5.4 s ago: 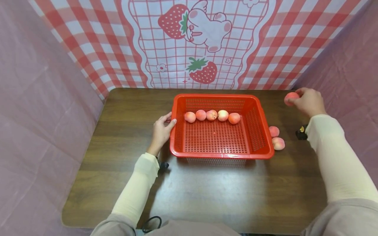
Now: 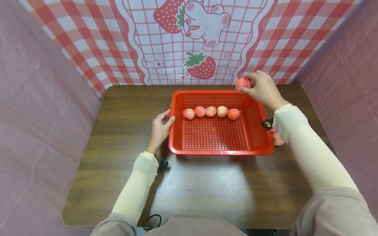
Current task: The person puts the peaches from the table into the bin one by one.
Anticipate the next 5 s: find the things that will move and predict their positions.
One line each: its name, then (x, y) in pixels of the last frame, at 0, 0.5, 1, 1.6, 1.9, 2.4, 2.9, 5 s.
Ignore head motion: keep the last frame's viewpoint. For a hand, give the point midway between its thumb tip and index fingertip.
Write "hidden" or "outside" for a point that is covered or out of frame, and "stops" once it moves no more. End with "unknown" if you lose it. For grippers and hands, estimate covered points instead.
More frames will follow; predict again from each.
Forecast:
red-pink peach: (243, 85) (237, 87) (231, 90) (224, 94) (222, 97) (218, 99) (211, 103) hidden
right hand: (244, 84) (238, 86) (233, 89) (226, 93) (223, 96) (219, 99) (212, 104) unknown

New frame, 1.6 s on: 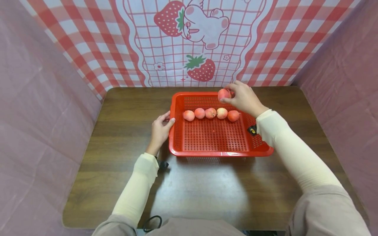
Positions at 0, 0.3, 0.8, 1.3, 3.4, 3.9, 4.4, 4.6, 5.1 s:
red-pink peach: (224, 96) (221, 98) (217, 101) (211, 105) hidden hidden (196, 129) stops
right hand: (225, 95) (223, 98) (219, 100) (212, 105) unknown

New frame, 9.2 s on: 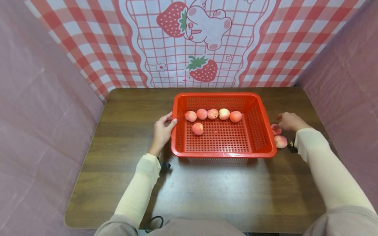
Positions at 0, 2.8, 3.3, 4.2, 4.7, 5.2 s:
pink peach: (276, 129) hidden hidden (274, 123) (276, 119) (280, 115)

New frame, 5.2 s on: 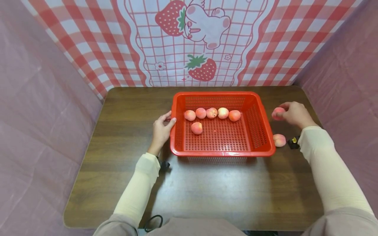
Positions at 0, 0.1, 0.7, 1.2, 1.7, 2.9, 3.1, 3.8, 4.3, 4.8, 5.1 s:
pink peach: (278, 114) (279, 113) (280, 108) (280, 103) (278, 100) (270, 98) (269, 97) (263, 97) (255, 98) (244, 101) (239, 104)
right hand: (279, 111) (280, 109) (282, 104) (281, 99) (278, 97) (271, 94) (270, 94) (263, 94) (256, 96) (245, 100) (240, 103)

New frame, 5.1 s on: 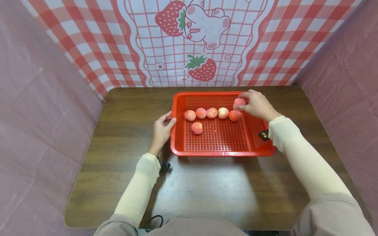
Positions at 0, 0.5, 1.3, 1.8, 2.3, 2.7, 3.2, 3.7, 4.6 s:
pink peach: (239, 104) (231, 109) (225, 117) (221, 121) (217, 126) (215, 126) stops
right hand: (240, 103) (232, 108) (225, 116) (221, 120) (217, 124) (215, 125) (215, 125) (216, 122) (220, 117)

